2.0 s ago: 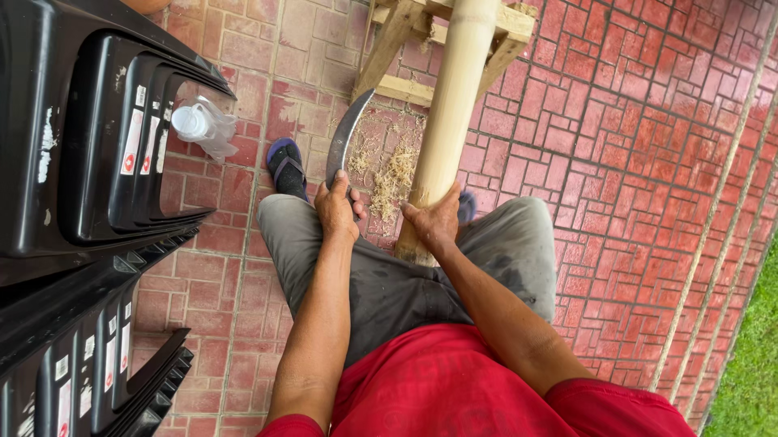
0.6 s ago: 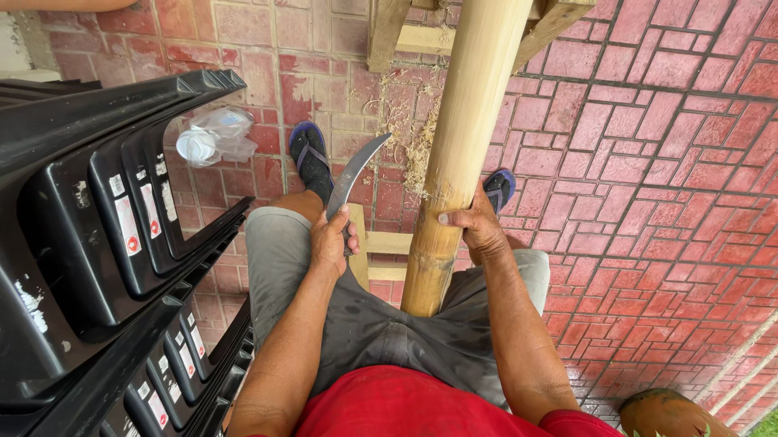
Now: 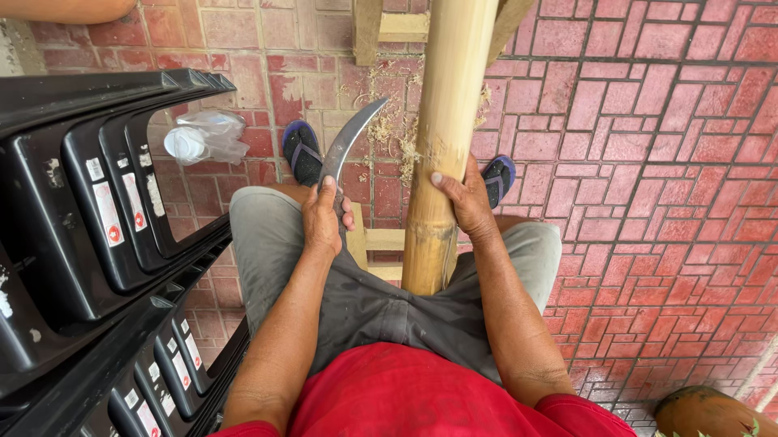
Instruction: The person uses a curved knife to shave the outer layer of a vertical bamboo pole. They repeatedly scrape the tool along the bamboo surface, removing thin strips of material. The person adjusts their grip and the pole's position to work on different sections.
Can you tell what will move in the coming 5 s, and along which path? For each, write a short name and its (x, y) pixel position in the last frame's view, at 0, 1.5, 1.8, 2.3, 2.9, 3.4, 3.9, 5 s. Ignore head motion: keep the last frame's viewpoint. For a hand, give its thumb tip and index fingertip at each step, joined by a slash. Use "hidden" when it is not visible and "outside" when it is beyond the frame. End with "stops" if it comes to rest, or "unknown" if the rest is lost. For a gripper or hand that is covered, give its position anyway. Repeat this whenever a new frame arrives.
curved knife: (340, 146) (416, 145) (420, 137) (418, 135) (417, 147) (422, 148) (420, 175) (419, 171)
bamboo pole: (445, 140) (451, 211) stops
left hand: (328, 178)/(339, 190) (400, 153)/(387, 159) (399, 146)/(384, 153) (401, 146)/(387, 145) (400, 157)/(386, 156) (409, 162)/(393, 168) (411, 178)/(393, 180) (407, 186)/(387, 190)
right hand: (436, 177)/(451, 146) (468, 147)/(473, 143) (469, 146)/(472, 146) (466, 141)/(468, 138) (464, 139)/(466, 132) (467, 145)/(477, 141) (460, 157)/(473, 152) (457, 174)/(469, 171)

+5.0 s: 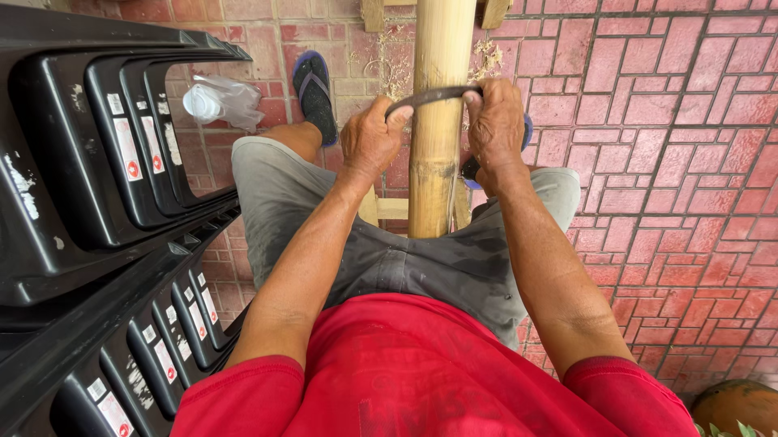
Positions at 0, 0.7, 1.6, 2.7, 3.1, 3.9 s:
curved knife: (422, 97) (422, 143) (440, 141) (418, 172) (427, 97) (424, 81)
left hand: (409, 111)/(390, 119) (408, 149)/(393, 148) (429, 155)/(415, 157) (405, 180)/(390, 182) (409, 114)/(394, 115) (409, 99)/(394, 101)
right hand: (463, 99)/(476, 96) (465, 130)/(472, 122) (471, 145)/(482, 135) (462, 162)/(472, 150) (475, 87)/(487, 79) (469, 61)/(481, 54)

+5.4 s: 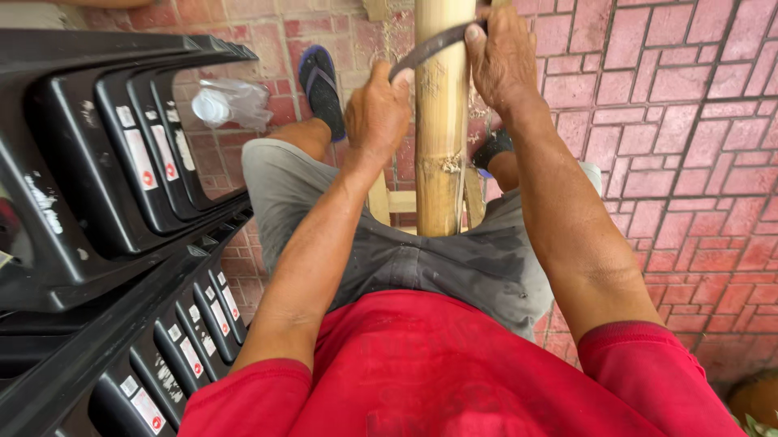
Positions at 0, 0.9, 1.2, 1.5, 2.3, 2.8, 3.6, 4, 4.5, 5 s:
curved knife: (423, 52) (421, 63) (421, 91) (415, 102) (420, 82) (414, 26) (416, 89) (414, 97) (418, 106) (426, 149)
left hand: (407, 74)/(391, 76) (407, 87)/(393, 91) (404, 115)/(391, 118) (399, 121)/(386, 125) (405, 105)/(392, 108) (401, 55)/(388, 62) (397, 116)/(384, 117) (398, 125)/(387, 120) (406, 136)/(392, 137) (409, 159)/(396, 160)
right hand: (471, 30)/(476, 22) (470, 50)/(478, 46) (472, 62)/(478, 61) (465, 71)/(477, 62) (473, 47)/(477, 46) outside (461, 76)/(468, 75) (466, 85)/(473, 80) (468, 84)/(471, 76) (465, 114)/(470, 106)

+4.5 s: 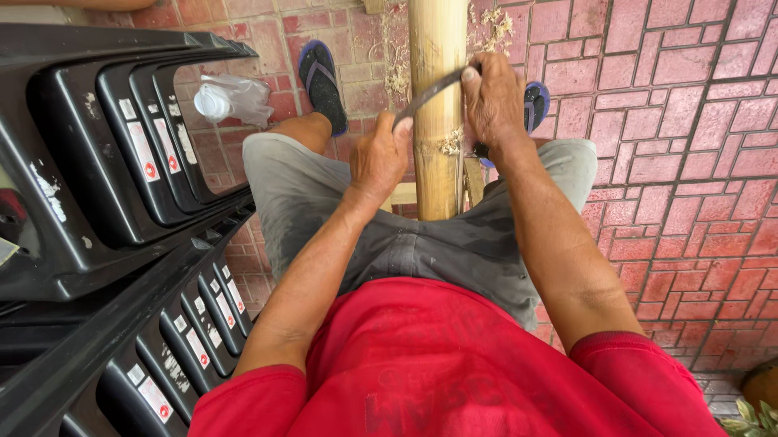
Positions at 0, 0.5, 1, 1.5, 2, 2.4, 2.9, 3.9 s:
curved knife: (421, 100) (428, 142) (423, 132) (425, 104) (428, 149) (432, 145) (434, 112) (433, 115)
left hand: (408, 129)/(395, 131) (411, 152)/(399, 153) (407, 154)/(395, 153) (408, 148)/(397, 148) (412, 144)/(400, 141) (416, 140)/(403, 140) (416, 146)/(404, 147) (417, 139)/(405, 139)
right hand: (469, 77)/(473, 70) (467, 107)/(472, 99) (468, 113)/(475, 106) (473, 111)/(479, 106) (476, 115)/(483, 106) (478, 112)/(486, 108) (483, 118)/(491, 118) (486, 120)/(494, 118)

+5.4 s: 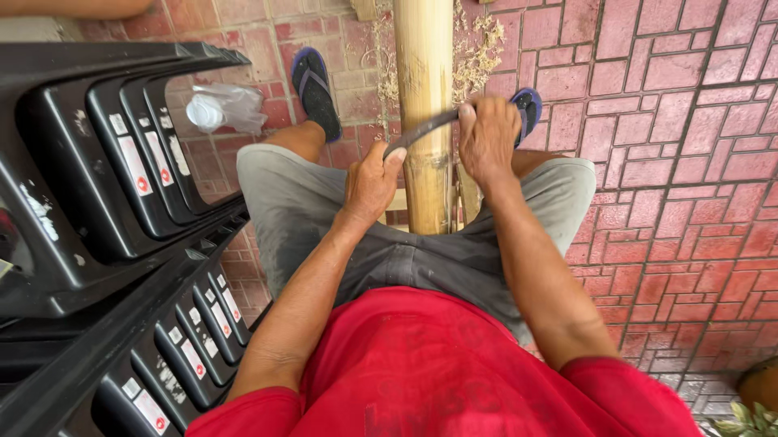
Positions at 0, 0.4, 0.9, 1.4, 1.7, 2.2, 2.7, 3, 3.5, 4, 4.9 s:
curved knife: (416, 132) (420, 65) (420, 116) (412, 80) (410, 85) (412, 83) (417, 155) (417, 84) (421, 99) (420, 88) (416, 103)
left hand: (400, 159)/(389, 161) (405, 100)/(391, 101) (407, 146)/(392, 148) (401, 124)/(388, 124) (394, 120)/(385, 117) (397, 120)/(385, 118) (402, 183)/(390, 181) (402, 125)/(391, 125) (404, 113)/(391, 113) (400, 121)/(387, 121) (400, 133)/(391, 126)
right hand: (467, 114)/(473, 110) (465, 36)/(466, 31) (465, 95)/(465, 92) (461, 70)/(464, 57) (460, 59)/(464, 36) (465, 61)/(472, 35) (461, 135)/(467, 114) (463, 65)/(470, 41) (465, 57)/(469, 38) (465, 63)/(468, 42) (464, 74)/(466, 51)

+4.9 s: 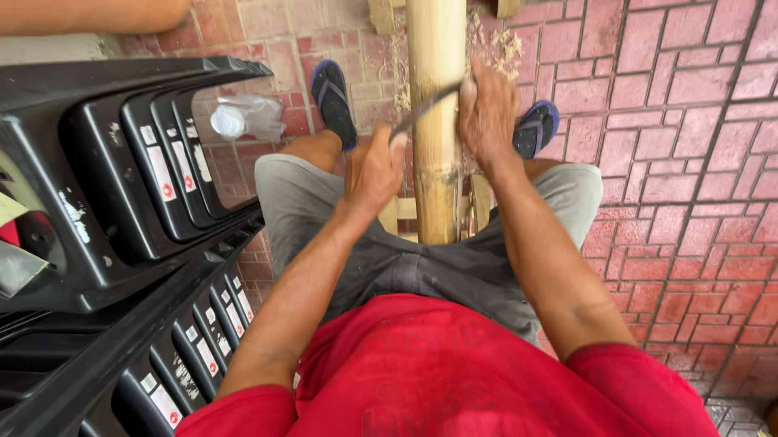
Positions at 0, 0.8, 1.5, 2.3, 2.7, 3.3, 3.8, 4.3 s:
curved knife: (419, 109) (428, 89) (437, 142) (438, 128) (446, 123) (447, 134) (439, 144) (443, 123)
left hand: (403, 139)/(394, 132) (413, 121)/(401, 117) (420, 170)/(410, 165) (421, 153)/(411, 145) (425, 143)/(412, 140) (425, 159)/(414, 152) (429, 171)/(416, 157) (425, 147)/(409, 145)
right hand: (468, 80)/(470, 57) (472, 67)/(476, 48) (473, 131)/(476, 116) (471, 123)/(478, 112) (548, 89)/(582, 61) (583, 135)/(612, 111) (550, 160)/(575, 137) (486, 123)/(496, 97)

